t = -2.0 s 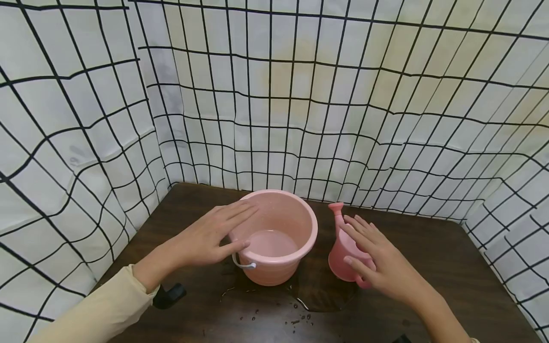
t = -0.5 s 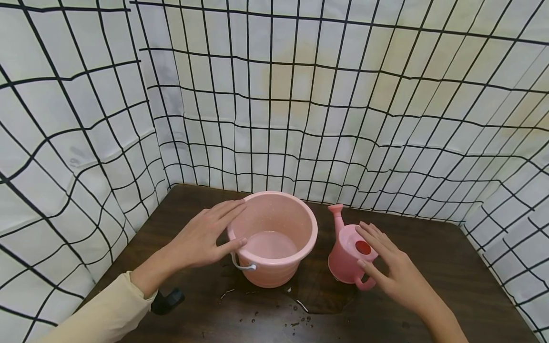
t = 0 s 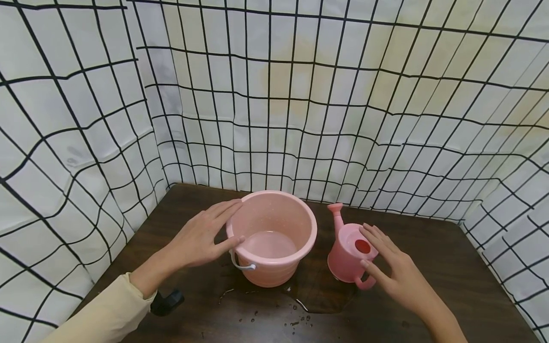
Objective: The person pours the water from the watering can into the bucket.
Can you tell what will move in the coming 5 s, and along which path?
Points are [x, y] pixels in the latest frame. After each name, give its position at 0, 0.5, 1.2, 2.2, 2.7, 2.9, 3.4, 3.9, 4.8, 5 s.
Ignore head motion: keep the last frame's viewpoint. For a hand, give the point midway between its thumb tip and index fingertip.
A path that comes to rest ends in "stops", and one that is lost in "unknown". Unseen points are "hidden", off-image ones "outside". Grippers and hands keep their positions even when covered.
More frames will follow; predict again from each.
right hand: [351, 246] [354, 246] [364, 245] [368, 247] [370, 248] [370, 249] [373, 253] [370, 255] [359, 265] [358, 265]

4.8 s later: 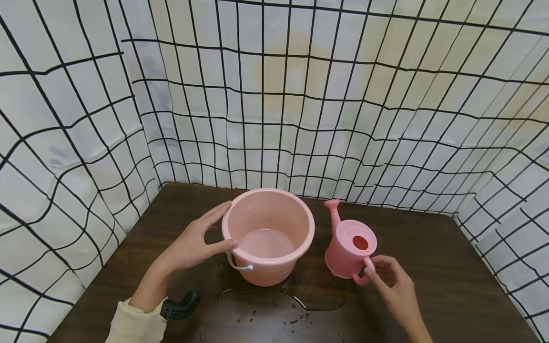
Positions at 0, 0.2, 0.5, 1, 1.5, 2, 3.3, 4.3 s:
right hand: [357, 262] [356, 262] [355, 262] [355, 261] [358, 255] [361, 249] stops

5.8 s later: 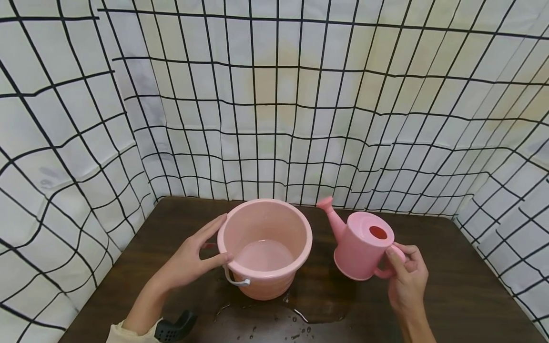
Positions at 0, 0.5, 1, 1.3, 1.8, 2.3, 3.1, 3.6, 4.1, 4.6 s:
pink watering can: [362, 248] [364, 248] [365, 248] [366, 247] [366, 246] [363, 242] [356, 238] [352, 237] [347, 239] [345, 235]
right hand: [380, 249] [383, 247] [386, 246] [389, 246] [388, 244] [385, 238] [376, 231] [369, 229] [365, 229] [361, 227]

